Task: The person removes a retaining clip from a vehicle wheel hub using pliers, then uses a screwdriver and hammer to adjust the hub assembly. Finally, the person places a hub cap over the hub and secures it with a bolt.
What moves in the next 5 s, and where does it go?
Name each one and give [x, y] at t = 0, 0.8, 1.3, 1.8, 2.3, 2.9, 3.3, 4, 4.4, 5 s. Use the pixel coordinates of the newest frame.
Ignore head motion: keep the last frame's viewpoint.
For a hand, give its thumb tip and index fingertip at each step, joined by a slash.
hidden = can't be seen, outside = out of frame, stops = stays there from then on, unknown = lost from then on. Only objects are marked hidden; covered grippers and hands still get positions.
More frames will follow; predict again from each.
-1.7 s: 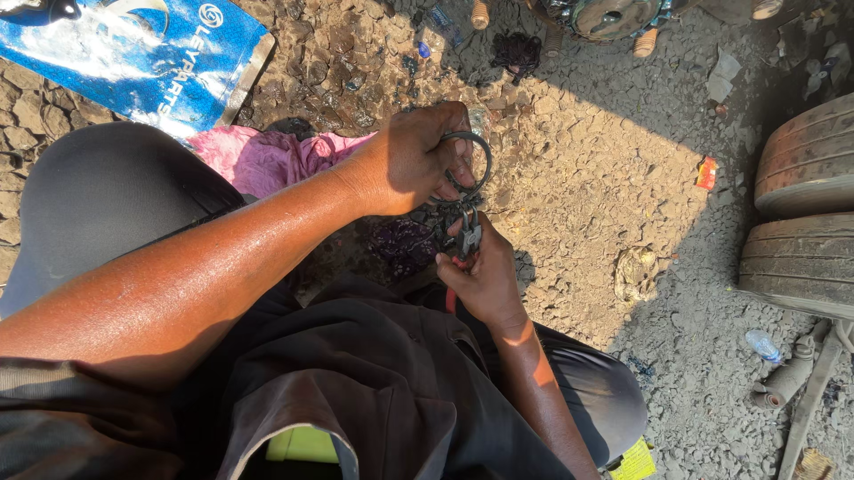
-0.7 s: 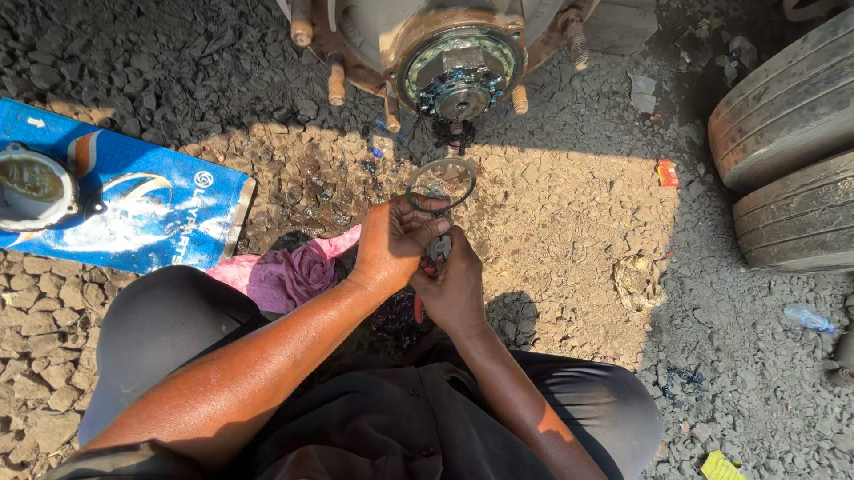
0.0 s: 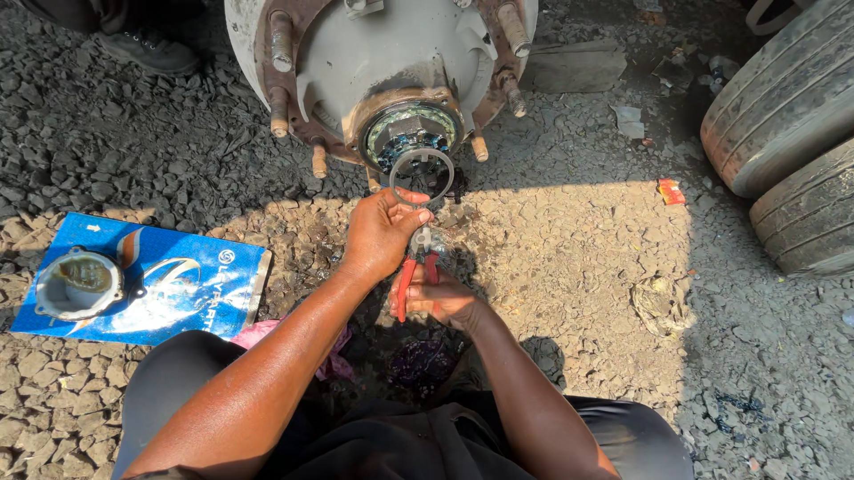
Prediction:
metal retaining ring clip: [422, 177] [354, 242] [367, 251] hidden hidden [415, 270] [421, 292] [384, 277] [410, 286] [378, 265]
red-handled circlip pliers: [419, 264] [390, 246] [449, 281] [456, 330] [452, 320] [465, 295] [481, 305] [469, 287] [443, 307] [426, 331]
left hand: [426, 216]/[424, 204] [363, 267]/[372, 269] [316, 293]/[312, 289] [377, 280]/[379, 275] [378, 273]/[376, 263] [395, 263]/[397, 257] [394, 290]/[403, 298] [377, 255]/[404, 242] [396, 268]/[433, 267] [385, 276]/[401, 248]
right hand: [408, 291]/[392, 289] [377, 274]/[370, 276] [430, 310]/[429, 306] [438, 357]/[440, 347] [434, 350]/[436, 340] [448, 311]/[446, 309] [453, 317]/[460, 314] [457, 308]/[456, 300] [451, 300]/[446, 304] [410, 357]/[427, 324]

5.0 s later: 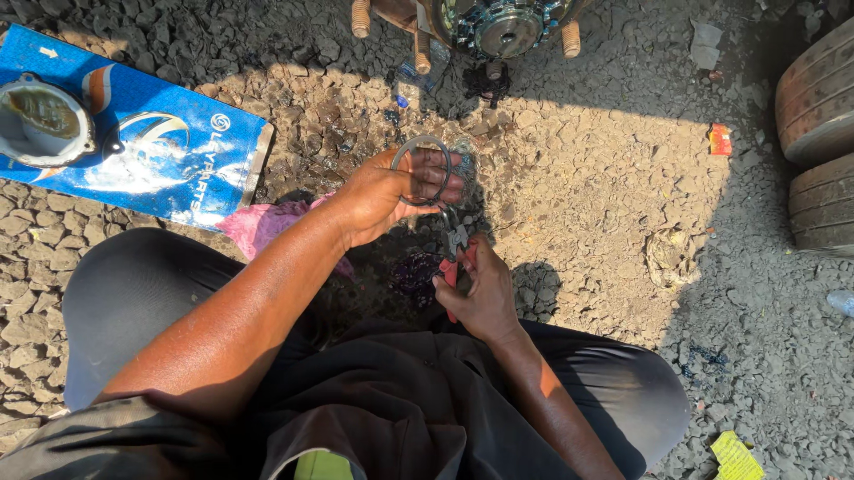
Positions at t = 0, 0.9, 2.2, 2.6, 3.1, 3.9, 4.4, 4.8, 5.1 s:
metal retaining ring clip: [422, 171] [428, 174] [518, 27] [509, 30] [510, 31] [490, 46] [504, 51] [514, 52] [506, 15]
red-handled circlip pliers: [459, 253] [459, 252] [471, 135] [463, 128] [459, 124] [458, 126] [463, 127] [462, 138] [473, 134]
left hand: [429, 186]/[450, 155] [441, 185]/[458, 162] [515, 2]/outside [530, 6]/outside [544, 12]/outside [431, 207]/[431, 151] [464, 163]/[469, 152] [467, 157]/[472, 164] [475, 154]/[483, 160]
right hand: [437, 279]/[461, 247] [442, 277]/[459, 256] [443, 148]/[473, 135] [436, 141]/[468, 129] [437, 137]/[466, 127] [426, 125]/[458, 125] [427, 126]/[453, 118] [533, 42]/outside outside

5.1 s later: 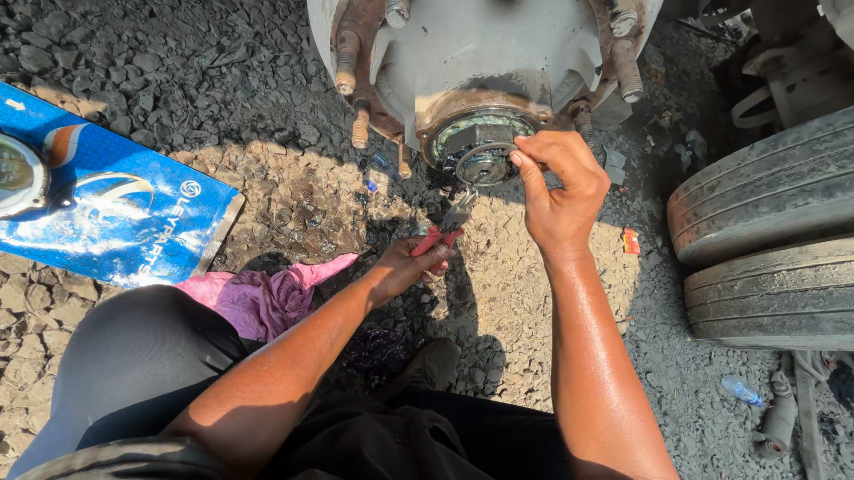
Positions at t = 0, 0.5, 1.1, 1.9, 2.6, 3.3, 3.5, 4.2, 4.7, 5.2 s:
red-handled circlip pliers: [443, 231] [440, 229] [440, 233] [450, 238] [450, 236] [444, 228] [446, 225] [458, 222] [442, 227] [447, 226]
left hand: [445, 249]/[450, 252] [442, 246]/[447, 244] [441, 245]/[444, 247] [447, 266]/[457, 255] [450, 245]/[449, 269] [452, 243]/[442, 247] [450, 243]/[441, 249] [457, 247]/[435, 241] [444, 251]/[436, 245] [450, 246]/[442, 240]
right hand: [514, 151]/[523, 143] [515, 153]/[518, 145] [507, 147]/[519, 144] [508, 145]/[521, 149] [507, 147]/[524, 150] [507, 147]/[523, 151] [508, 148]/[523, 152] [478, 160]/[516, 147] [487, 169]/[520, 154] [515, 156]/[523, 157]

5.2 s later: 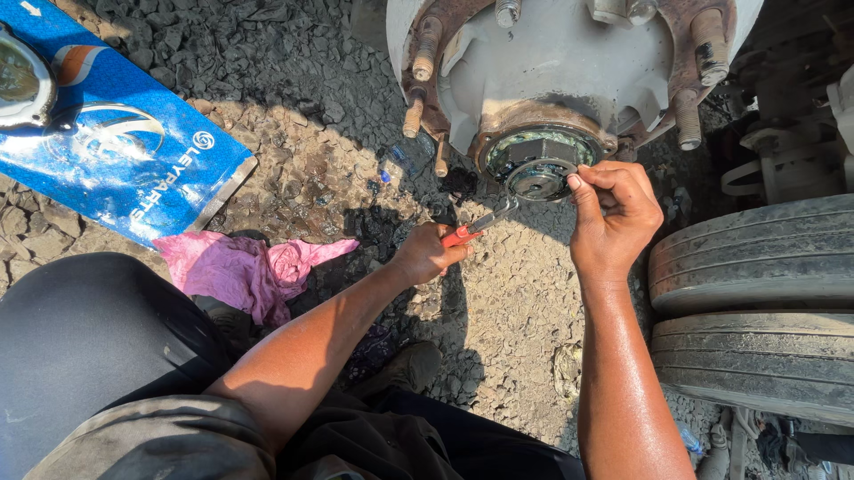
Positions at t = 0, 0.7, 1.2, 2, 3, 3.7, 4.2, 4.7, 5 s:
metal retaining ring clip: [543, 180] [541, 177] [540, 179] [541, 181] [549, 245] [540, 299] [534, 302] stops
red-handled circlip pliers: [468, 231] [467, 224] [476, 226] [486, 238] [467, 277] [445, 317] stops
left hand: [469, 251]/[459, 243] [470, 244]/[458, 241] [477, 247]/[474, 243] [492, 262]/[504, 247] [464, 298]/[470, 287] [445, 347]/[451, 330] [449, 345]/[439, 331] [443, 350]/[432, 320] [443, 351]/[430, 330]
right hand: [572, 176]/[581, 179] [567, 169]/[583, 178] [569, 175]/[582, 176] [568, 172]/[582, 175] [568, 246]/[573, 238] [561, 300]/[558, 300] [557, 305]/[555, 301] stops

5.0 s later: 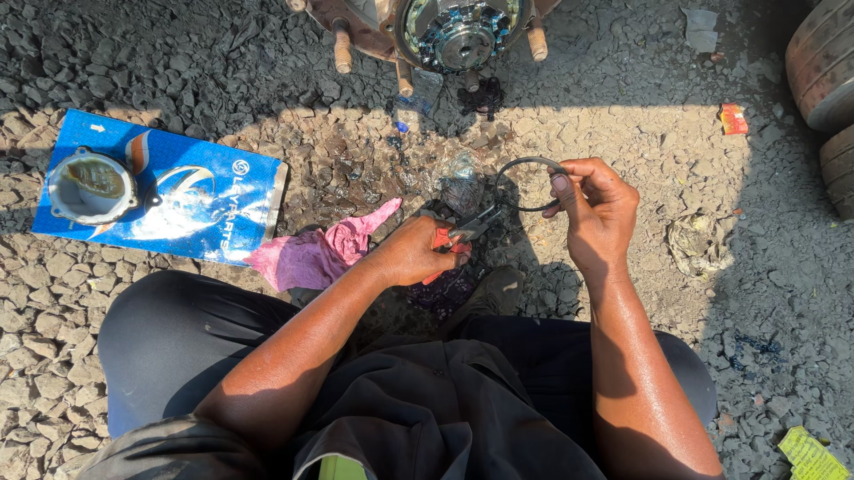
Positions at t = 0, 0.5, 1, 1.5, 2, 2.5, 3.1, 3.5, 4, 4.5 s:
metal retaining ring clip: [530, 184] [529, 187] [526, 190] [505, 174] [465, 54] [460, 40] stops
red-handled circlip pliers: [456, 237] [455, 238] [454, 241] [444, 224] [446, 137] [456, 130] [459, 130] [463, 129] stops
left hand: [467, 265]/[454, 250] [459, 265]/[448, 255] [462, 268]/[451, 258] [461, 252]/[441, 247] [457, 154]/[442, 159] [471, 143]/[463, 139] [472, 152]/[464, 151] [479, 151]/[472, 148] [477, 152]/[472, 140] [478, 146]/[471, 147]
right hand: [554, 178]/[553, 172] [554, 181]/[552, 175] [550, 187]/[547, 182] [526, 169]/[524, 164] [483, 32]/[490, 20] [486, 14]/[493, 8] [480, 15]/[489, 14] stops

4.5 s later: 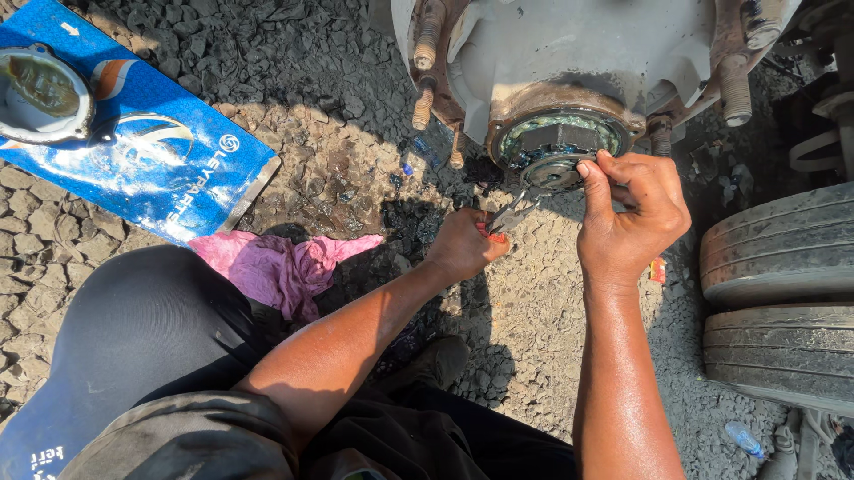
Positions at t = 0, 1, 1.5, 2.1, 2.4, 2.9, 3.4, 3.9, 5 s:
metal retaining ring clip: [558, 172] [550, 169] [531, 162] [559, 181] [547, 171] [544, 166] [548, 169] [552, 173] [507, 256]
red-handled circlip pliers: [498, 223] [488, 224] [484, 218] [484, 221] [489, 221] [484, 221] [462, 212] [493, 227] [464, 331]
left hand: [505, 241]/[495, 237] [504, 247]/[482, 244] [472, 232]/[467, 201] [526, 195]/[605, 185] [538, 163]/[598, 180] [541, 157]/[599, 184] [526, 161]/[588, 193] [530, 172]/[605, 181] [464, 253]/[476, 262]
right hand: [584, 159]/[599, 166] [591, 184]/[628, 166] [473, 211]/[471, 211] [479, 213]/[471, 221] [478, 217]/[476, 230] [474, 208]/[474, 208] [459, 198]/[454, 203] [485, 216]/[485, 218] [454, 321]/[453, 326]

